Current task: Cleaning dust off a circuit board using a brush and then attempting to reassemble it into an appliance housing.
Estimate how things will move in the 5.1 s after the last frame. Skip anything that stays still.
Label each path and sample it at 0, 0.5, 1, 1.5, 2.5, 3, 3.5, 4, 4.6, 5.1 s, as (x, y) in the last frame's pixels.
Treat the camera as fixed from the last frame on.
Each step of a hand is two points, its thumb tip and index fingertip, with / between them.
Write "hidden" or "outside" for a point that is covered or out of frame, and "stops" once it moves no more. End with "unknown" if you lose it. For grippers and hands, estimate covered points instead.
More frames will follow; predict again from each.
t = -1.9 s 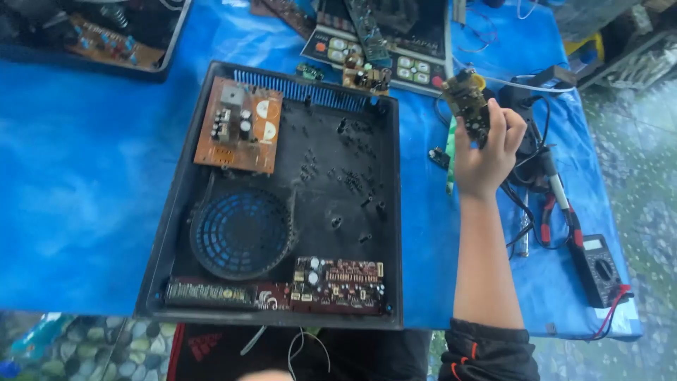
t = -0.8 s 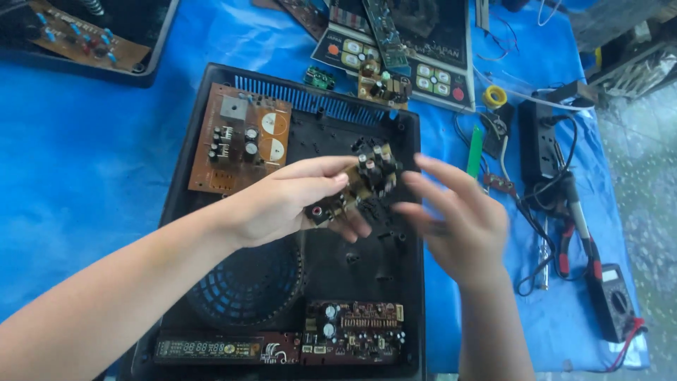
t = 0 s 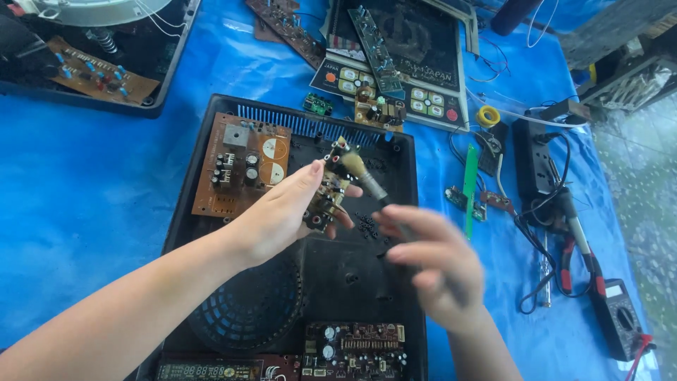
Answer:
small circuit board with RCA jacks and green underside: (331, 185) (328, 185) (329, 186) (332, 191) (292, 183) (317, 206) (333, 217) (332, 213) (329, 207) (330, 206)
paintbrush with black handle: (398, 220) (384, 260) (385, 253) (415, 249) (424, 228) (411, 238) (406, 251) (413, 257) (419, 252) (411, 261)
left hand: (321, 162)/(356, 172) (310, 156)/(346, 157) (312, 156)/(352, 178) (312, 153)/(361, 187) (308, 144)/(302, 152) (294, 143)/(345, 149) (323, 169)/(360, 165) (321, 167)/(360, 160) (310, 157)/(351, 151) (309, 155)/(350, 149)
right hand: (432, 277)/(396, 258) (413, 293)/(371, 278) (404, 290)/(370, 280) (444, 283)/(405, 269) (463, 256)/(419, 247) (431, 289)/(393, 275) (431, 303)/(394, 294) (448, 303)/(401, 294) (450, 292)/(405, 284) (440, 301)/(397, 295)

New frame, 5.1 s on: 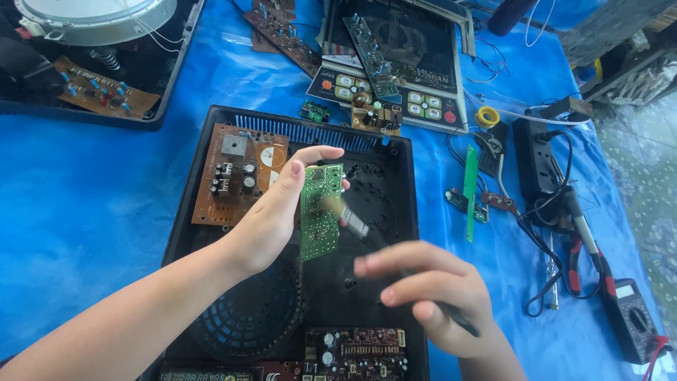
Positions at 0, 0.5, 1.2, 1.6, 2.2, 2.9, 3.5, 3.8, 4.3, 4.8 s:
small circuit board with RCA jacks and green underside: (320, 212) (319, 220) (319, 218) (318, 220) (315, 220) (315, 219) (307, 211) (308, 218) (312, 228) (305, 208)
paintbrush with black handle: (398, 265) (405, 278) (398, 267) (393, 262) (392, 251) (401, 251) (374, 297) (373, 299) (399, 275) (372, 302)
left hand: (296, 163)/(340, 155) (319, 179)/(349, 175) (314, 171)/(348, 171) (311, 170)/(346, 171) (310, 171)/(346, 172) (308, 170)/(348, 172) (291, 155)/(338, 166) (306, 170)/(349, 176) (313, 176)/(352, 183) (297, 158)/(336, 162)
right hand: (425, 304)/(386, 300) (445, 329)/(396, 317) (417, 307)/(391, 319) (413, 298)/(389, 318) (416, 297)/(387, 300) (458, 281)/(418, 295) (406, 314)/(392, 337) (403, 331)/(388, 344) (415, 325)/(414, 333) (417, 339)/(381, 342)

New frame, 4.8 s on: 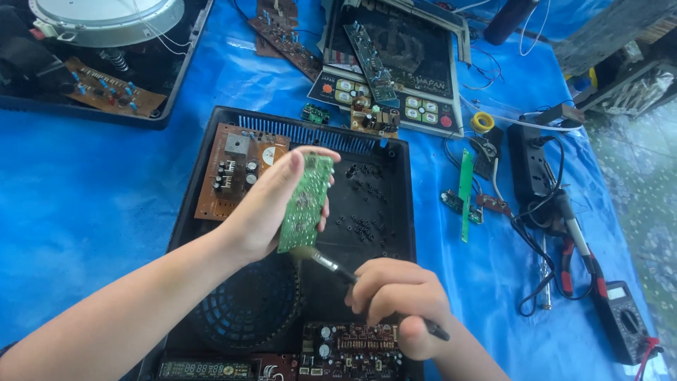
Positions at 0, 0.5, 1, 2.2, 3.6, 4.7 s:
small circuit board with RCA jacks and green underside: (306, 202) (322, 221) (314, 203) (298, 203) (305, 203) (309, 213)
paintbrush with black handle: (368, 289) (377, 243) (383, 272) (355, 278) (371, 296) (361, 323)
left hand: (299, 154)/(336, 160) (323, 178)/(351, 176) (299, 154)/(341, 158) (280, 143)/(325, 160) (285, 145)/(326, 163) (295, 152)/(342, 175)
right hand: (409, 319)/(376, 329) (377, 310)/(362, 298) (413, 312)/(386, 315) (349, 340)/(349, 329) (396, 337)/(354, 328) (378, 368)/(347, 355)

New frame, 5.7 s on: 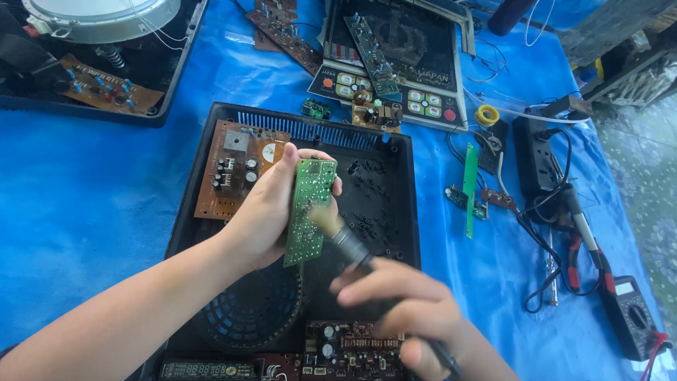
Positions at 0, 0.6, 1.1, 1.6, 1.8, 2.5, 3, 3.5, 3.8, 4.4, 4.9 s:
small circuit board with RCA jacks and green underside: (310, 211) (316, 203) (320, 221) (323, 220) (323, 219) (323, 207) (327, 223) (324, 223) (322, 224) (319, 222) (317, 214)
paintbrush with black handle: (381, 283) (419, 273) (394, 273) (386, 268) (400, 261) (404, 269) (402, 250) (403, 255) (408, 254) (390, 250) (392, 260)
left hand: (292, 147)/(333, 165) (308, 160)/(328, 166) (339, 187)/(343, 186) (320, 169)/(339, 163) (320, 171)/(339, 161) (316, 169)/(340, 160) (322, 174)/(347, 167) (317, 171)/(341, 163) (317, 172)/(341, 166) (317, 172)/(341, 165) (309, 165)/(334, 157)
right hand: (410, 345)/(387, 344) (474, 300)/(424, 319) (430, 293)/(392, 310) (397, 285)/(388, 294) (426, 264)/(414, 283) (430, 256)/(420, 285) (421, 240)/(410, 265) (429, 251)/(413, 272) (431, 247)/(415, 270) (412, 242)/(399, 263) (426, 262)/(403, 282)

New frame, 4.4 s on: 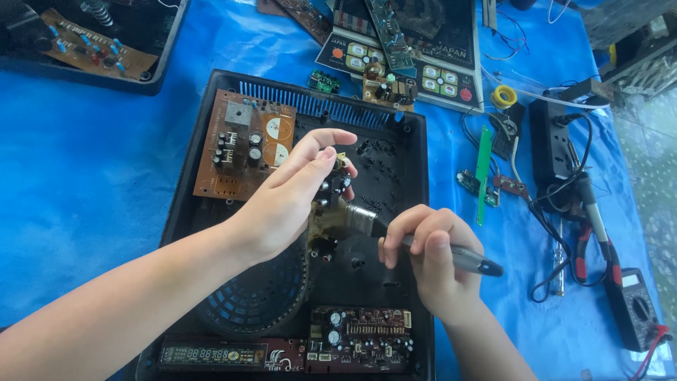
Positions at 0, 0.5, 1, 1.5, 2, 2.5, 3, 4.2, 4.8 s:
small circuit board with RCA jacks and green underside: (329, 206) (326, 197) (316, 190) (312, 191) (313, 187) (306, 166) (313, 182) (308, 167) (297, 174)
paintbrush with black handle: (408, 240) (412, 251) (388, 229) (386, 236) (375, 242) (399, 247) (390, 243) (385, 237) (404, 225)
left hand: (329, 151)/(354, 145) (320, 143)/(346, 136) (308, 129)/(326, 121) (298, 126)/(321, 119) (302, 128)/(331, 128) (285, 120)/(317, 123) (295, 133)/(333, 127) (290, 132)/(318, 122) (265, 122)/(299, 122)
right hand: (435, 233)/(417, 254) (453, 256)/(422, 275) (413, 233)/(395, 245) (404, 241)/(389, 238) (378, 255)/(369, 252) (399, 260)/(387, 256) (401, 236)/(385, 247) (394, 242)/(382, 243) (408, 227)/(395, 222)

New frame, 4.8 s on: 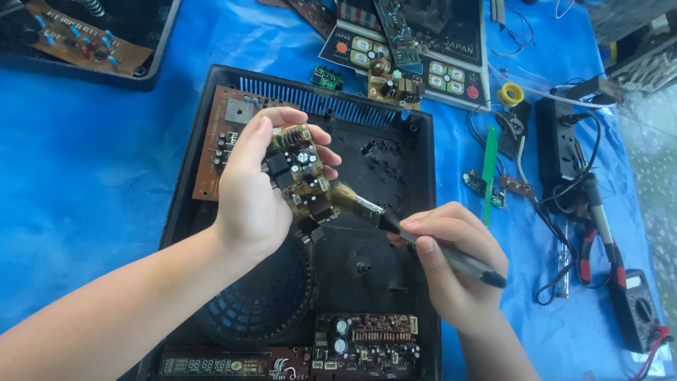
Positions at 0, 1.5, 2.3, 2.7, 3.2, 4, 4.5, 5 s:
small circuit board with RCA jacks and green underside: (301, 180) (326, 200) (337, 219) (335, 219) (335, 213) (345, 213) (341, 212) (340, 209)
paintbrush with black handle: (416, 235) (407, 278) (432, 282) (420, 284) (436, 276) (448, 278) (442, 278) (427, 280)
left hand: (268, 125)/(304, 125) (321, 152)/(345, 153) (327, 157)/(360, 154) (326, 159)/(360, 151) (317, 153)/(355, 145) (323, 180)/(365, 152) (317, 175)/(362, 154) (315, 172)/(362, 181)
right hand: (420, 237)/(405, 231) (421, 269)/(405, 263) (459, 308)/(434, 290) (440, 301)/(420, 293) (465, 291)/(434, 288) (481, 310)/(449, 292) (483, 309)/(437, 295) (461, 322)/(423, 301)

